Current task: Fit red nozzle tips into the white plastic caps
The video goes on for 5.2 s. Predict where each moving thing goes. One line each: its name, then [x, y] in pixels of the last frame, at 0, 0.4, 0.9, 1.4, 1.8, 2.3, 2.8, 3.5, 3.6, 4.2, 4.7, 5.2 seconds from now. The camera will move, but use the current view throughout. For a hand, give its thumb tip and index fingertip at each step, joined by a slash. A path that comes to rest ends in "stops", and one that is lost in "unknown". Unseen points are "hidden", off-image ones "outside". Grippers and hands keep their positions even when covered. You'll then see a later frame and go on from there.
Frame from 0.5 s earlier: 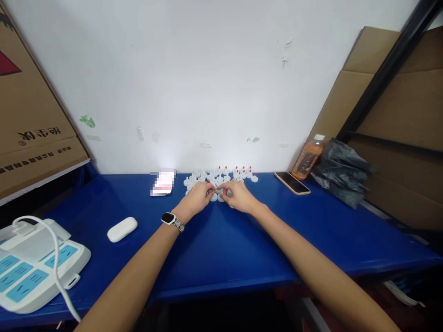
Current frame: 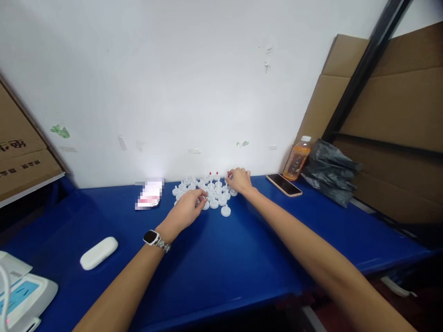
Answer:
white plastic nozzle cap: [229, 178] [226, 177] [210, 192] [218, 198] [214, 195] [214, 195] [215, 190] [226, 186] [222, 189] [212, 201] [210, 198] hidden
small red nozzle tip: [228, 173] [224, 177] [216, 186] hidden hidden hidden hidden [196, 186] hidden hidden hidden hidden
left hand: [206, 199]/[207, 198] [210, 196]/[210, 192] [217, 197]/[213, 199] [213, 196]/[207, 204] [208, 189]/[205, 200] [213, 194]/[211, 203] [211, 183]/[212, 198] [196, 181]/[193, 187] [198, 183]/[197, 186] [201, 191]/[199, 196] [209, 198]/[206, 203] [209, 199]/[207, 205]
right hand: [229, 177]/[229, 177] [222, 176]/[221, 176] [212, 189]/[213, 190] [213, 199]/[210, 200] [219, 189]/[212, 188] [217, 188]/[216, 195] [213, 194]/[212, 189] [222, 184]/[223, 187] [215, 191]/[217, 190] [212, 202]/[209, 203] [215, 196]/[213, 195] [217, 175]/[218, 175]

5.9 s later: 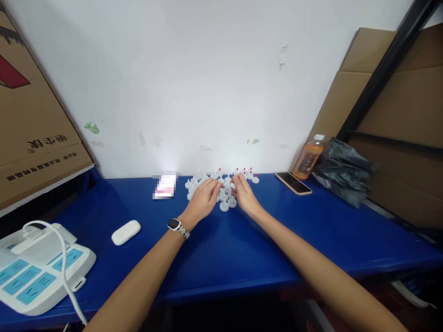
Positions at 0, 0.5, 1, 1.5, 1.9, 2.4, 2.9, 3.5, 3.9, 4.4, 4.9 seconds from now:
white plastic nozzle cap: [233, 183] [229, 193] [224, 187] [233, 182] [222, 190] [212, 204] hidden hidden hidden hidden hidden
white plastic nozzle cap: [219, 173] [219, 173] [219, 173] [219, 173] [219, 173] [219, 173] [219, 173] [219, 173] [229, 164] [227, 191] [222, 184]
small red nozzle tip: [220, 169] [220, 169] [220, 169] [220, 169] [220, 169] [220, 169] [220, 169] [221, 174] [222, 179] [224, 186] [212, 181]
left hand: [221, 185]/[224, 191] [228, 192]/[225, 198] [223, 186]/[220, 194] [204, 176]/[204, 180] [202, 179]/[204, 178] [207, 183]/[206, 182] [208, 185]/[210, 185] [213, 187]/[214, 187] [215, 185]/[215, 187] [222, 185]/[218, 194] [216, 182]/[214, 191]
right hand: [234, 176]/[233, 184] [225, 195]/[226, 197] [225, 186]/[222, 188] [231, 183]/[230, 179] [222, 191]/[218, 194] [211, 203]/[209, 207] [222, 186]/[220, 184] [220, 170]/[222, 170] [227, 159]/[227, 161] [221, 192]/[222, 192] [219, 186]/[220, 187]

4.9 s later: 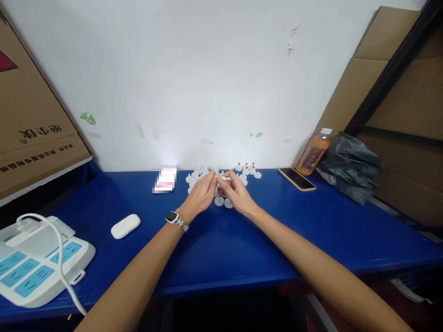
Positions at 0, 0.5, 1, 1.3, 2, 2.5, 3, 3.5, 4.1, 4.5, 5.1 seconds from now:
white plastic nozzle cap: [224, 179] [231, 175] [224, 183] [224, 185] [222, 192] [214, 195] [220, 197] [232, 194] hidden hidden hidden
white plastic nozzle cap: [246, 172] [246, 172] [246, 172] [246, 172] [246, 172] [246, 172] [246, 172] [246, 172] [250, 168] [248, 164] [230, 182]
small red nozzle tip: [213, 176] [201, 171] hidden hidden hidden hidden hidden hidden hidden hidden hidden
left hand: [218, 176]/[216, 186] [197, 160]/[197, 177] [208, 175]/[207, 171] [207, 176]/[207, 178] [218, 200]/[216, 200] [211, 201]/[208, 200] [214, 199]/[214, 198] [222, 202]/[220, 198] [234, 190]/[227, 194] [230, 186]/[221, 192] [225, 184]/[219, 191]
right hand: [221, 180]/[222, 182] [226, 176]/[228, 173] [219, 184]/[219, 185] [216, 187]/[214, 189] [223, 200]/[223, 196] [220, 200]/[215, 198] [222, 200]/[220, 197] [233, 202]/[229, 195] [249, 166]/[251, 165] [243, 164]/[243, 165] [227, 188]/[224, 187]

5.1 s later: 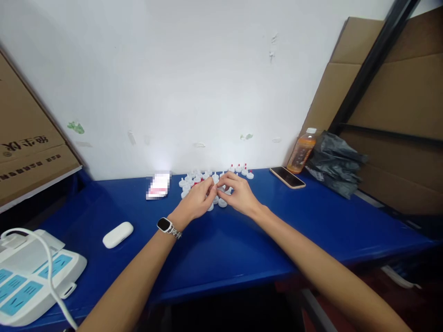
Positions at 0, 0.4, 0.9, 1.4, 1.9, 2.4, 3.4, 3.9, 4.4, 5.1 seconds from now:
left hand: [217, 186]/[212, 194] [211, 180]/[208, 189] [217, 185]/[216, 192] [216, 174]/[216, 189] [220, 181]/[218, 191] [215, 175]/[209, 191] [215, 175]/[212, 189] [199, 175]/[200, 178] [224, 193]/[221, 181] [221, 189]/[222, 184]
right hand: [219, 190]/[216, 190] [215, 186]/[213, 182] [219, 177]/[221, 186] [217, 183]/[215, 178] [222, 181]/[219, 182] [217, 185]/[213, 180] [220, 183]/[218, 178] [221, 182]/[220, 179] [224, 176]/[223, 180] [219, 184]/[219, 180]

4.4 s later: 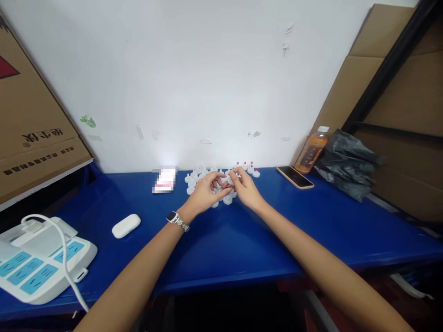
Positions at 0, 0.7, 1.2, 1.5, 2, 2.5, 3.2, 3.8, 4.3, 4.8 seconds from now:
white plastic nozzle cap: [231, 176] [228, 178] [225, 184] [226, 189] hidden hidden hidden hidden hidden hidden
white plastic nozzle cap: [256, 173] [256, 173] [256, 173] [256, 173] [256, 173] [260, 173] [249, 176] [225, 178] [229, 180] [228, 183]
small red nozzle tip: hidden hidden hidden hidden hidden hidden [246, 173] [219, 177] hidden hidden
left hand: [230, 190]/[227, 179] [226, 186]/[228, 181] [222, 193]/[222, 191] [222, 195]/[224, 192] [225, 186]/[224, 188] [251, 180]/[248, 184] [241, 179]/[238, 177] [219, 179]/[220, 179] [225, 184]/[226, 186] [223, 175]/[223, 189]
right hand: [230, 174]/[229, 178] [224, 181]/[225, 177] [230, 185]/[227, 186] [230, 187]/[228, 191] [251, 173]/[249, 170] [257, 173]/[256, 173] [248, 177]/[245, 175] [225, 182]/[223, 174] [226, 175]/[226, 187] [222, 180]/[222, 181]

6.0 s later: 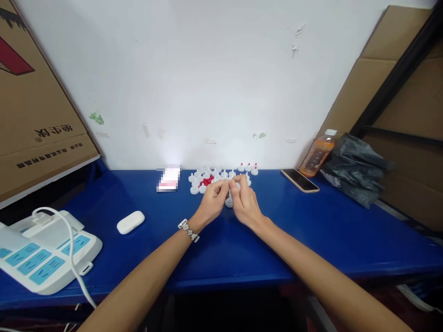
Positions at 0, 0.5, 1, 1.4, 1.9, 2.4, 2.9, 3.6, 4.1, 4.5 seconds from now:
white plastic nozzle cap: [235, 186] [233, 184] [244, 176] [244, 179] [241, 181] [237, 190] hidden hidden hidden hidden
white plastic nozzle cap: [254, 172] [254, 172] [254, 172] [254, 172] [254, 172] [254, 172] [254, 172] [256, 171] [234, 182] [229, 180]
left hand: [231, 180]/[227, 195] [232, 183]/[229, 193] [206, 168]/[204, 172] [212, 175]/[213, 173] [231, 195]/[232, 193] [232, 203]/[234, 198] [235, 194]/[233, 191] [249, 179]/[245, 185] [232, 182]/[232, 181] [227, 177]/[225, 179]
right hand: [232, 184]/[230, 185] [231, 184]/[229, 185] [241, 175]/[239, 179] [237, 178]/[238, 181] [241, 174]/[234, 179] [235, 193]/[234, 194] [255, 177]/[255, 177] [254, 170]/[254, 171] [233, 185]/[229, 184] [232, 177]/[230, 175]

